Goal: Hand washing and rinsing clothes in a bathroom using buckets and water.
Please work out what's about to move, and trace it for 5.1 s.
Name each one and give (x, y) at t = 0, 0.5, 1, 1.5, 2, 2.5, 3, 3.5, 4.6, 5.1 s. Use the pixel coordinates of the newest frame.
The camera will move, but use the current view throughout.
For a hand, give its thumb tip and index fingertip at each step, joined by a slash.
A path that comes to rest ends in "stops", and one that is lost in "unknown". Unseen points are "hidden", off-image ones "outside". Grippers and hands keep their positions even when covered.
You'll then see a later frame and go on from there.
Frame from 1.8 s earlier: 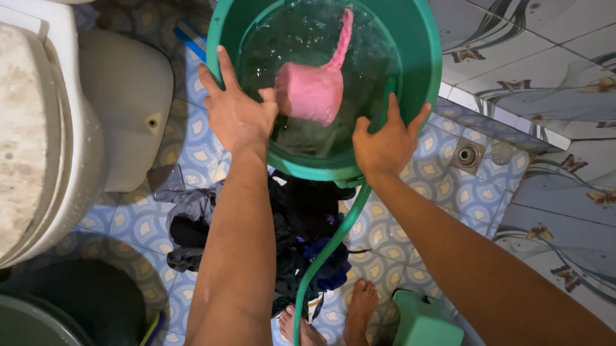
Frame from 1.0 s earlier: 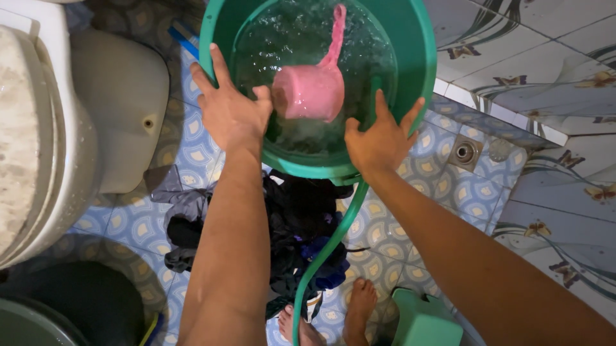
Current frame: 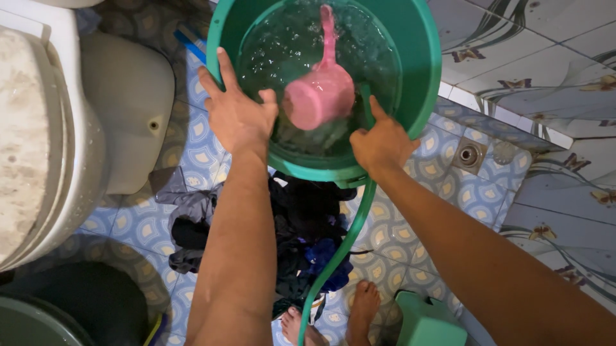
right hand: (362, 137)/(374, 95) (362, 131)/(366, 99) (360, 125)/(370, 102) (355, 129)/(367, 101) (352, 130)/(366, 101) stops

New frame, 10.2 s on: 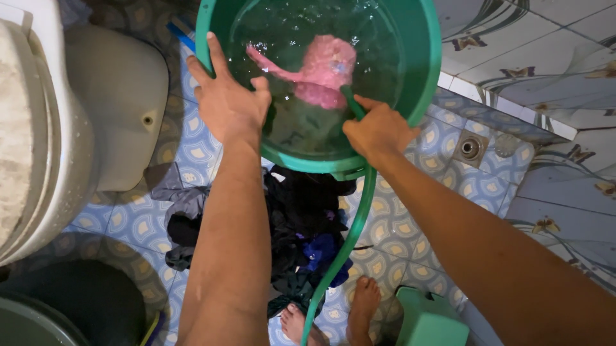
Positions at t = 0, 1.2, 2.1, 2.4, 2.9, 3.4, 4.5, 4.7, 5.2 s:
right hand: (354, 128)/(356, 98) (345, 126)/(357, 102) (347, 116)/(364, 93) (344, 116)/(362, 90) (352, 121)/(359, 92) (351, 120)/(354, 91) (348, 116)/(360, 89) stops

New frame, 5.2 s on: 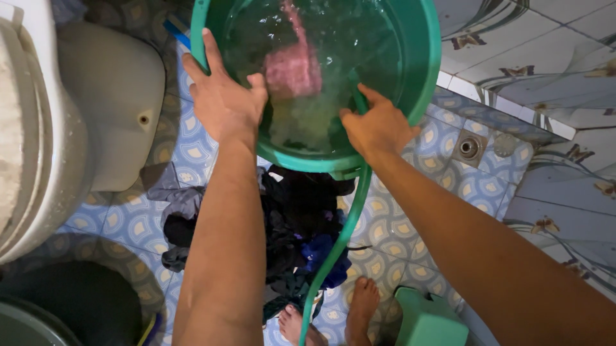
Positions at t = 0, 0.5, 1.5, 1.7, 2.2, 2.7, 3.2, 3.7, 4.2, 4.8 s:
green garden hose: (350, 224) (351, 224) (352, 207) (354, 206) (358, 202) (364, 200) (361, 204) stops
left hand: (251, 80)/(203, 28) (252, 78)/(203, 26) (271, 82)/(235, 22) (271, 78)/(235, 20) (254, 74)/(203, 29) (254, 68)/(200, 28) (251, 66)/(195, 34) (248, 67)/(195, 37) (254, 74)/(196, 38) (254, 74)/(198, 37)
right hand: (344, 114)/(362, 88) (344, 110)/(363, 86) (340, 88)/(364, 74) (341, 87)/(365, 71) (338, 89)/(367, 65) (345, 92)/(369, 72) (341, 96)/(366, 75) (343, 100)/(366, 79) (346, 100)/(369, 79) (348, 101)/(372, 81)

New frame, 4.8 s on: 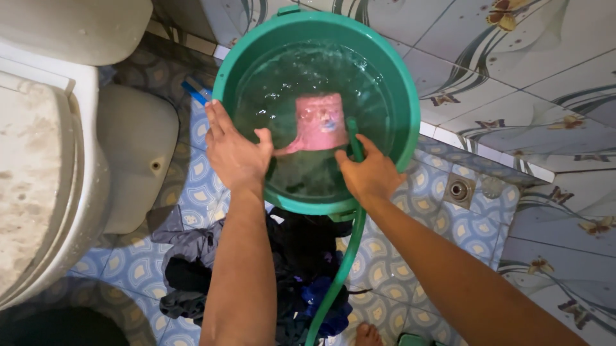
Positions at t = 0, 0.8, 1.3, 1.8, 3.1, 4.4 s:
green garden hose: (353, 246) (301, 263) outside outside outside outside
left hand: (259, 130)/(213, 102) (247, 275)/(204, 240) outside outside outside outside
right hand: (339, 154)/(359, 136) (325, 214)/(354, 164) (274, 334)/(258, 278) outside/(211, 320) outside outside

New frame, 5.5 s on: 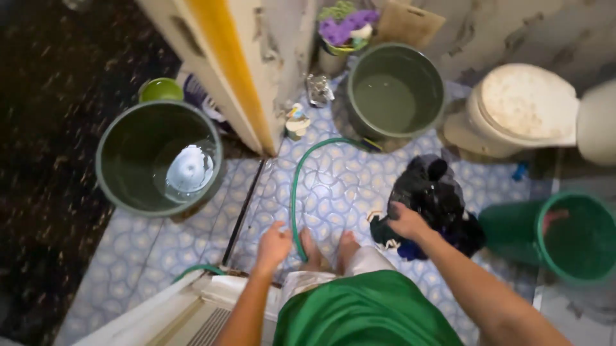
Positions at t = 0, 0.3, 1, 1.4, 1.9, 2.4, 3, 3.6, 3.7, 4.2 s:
left hand: (290, 234)/(284, 227) (215, 235)/(209, 231) (63, 245)/(44, 269) outside outside outside outside outside (15, 306)/outside (76, 295)/(75, 274)
right hand: (389, 224)/(395, 202) (280, 191)/(272, 171) (77, 173)/(54, 166) outside outside outside outside (42, 304)/(19, 294) (38, 288)/(18, 273) (145, 299)/(148, 278)

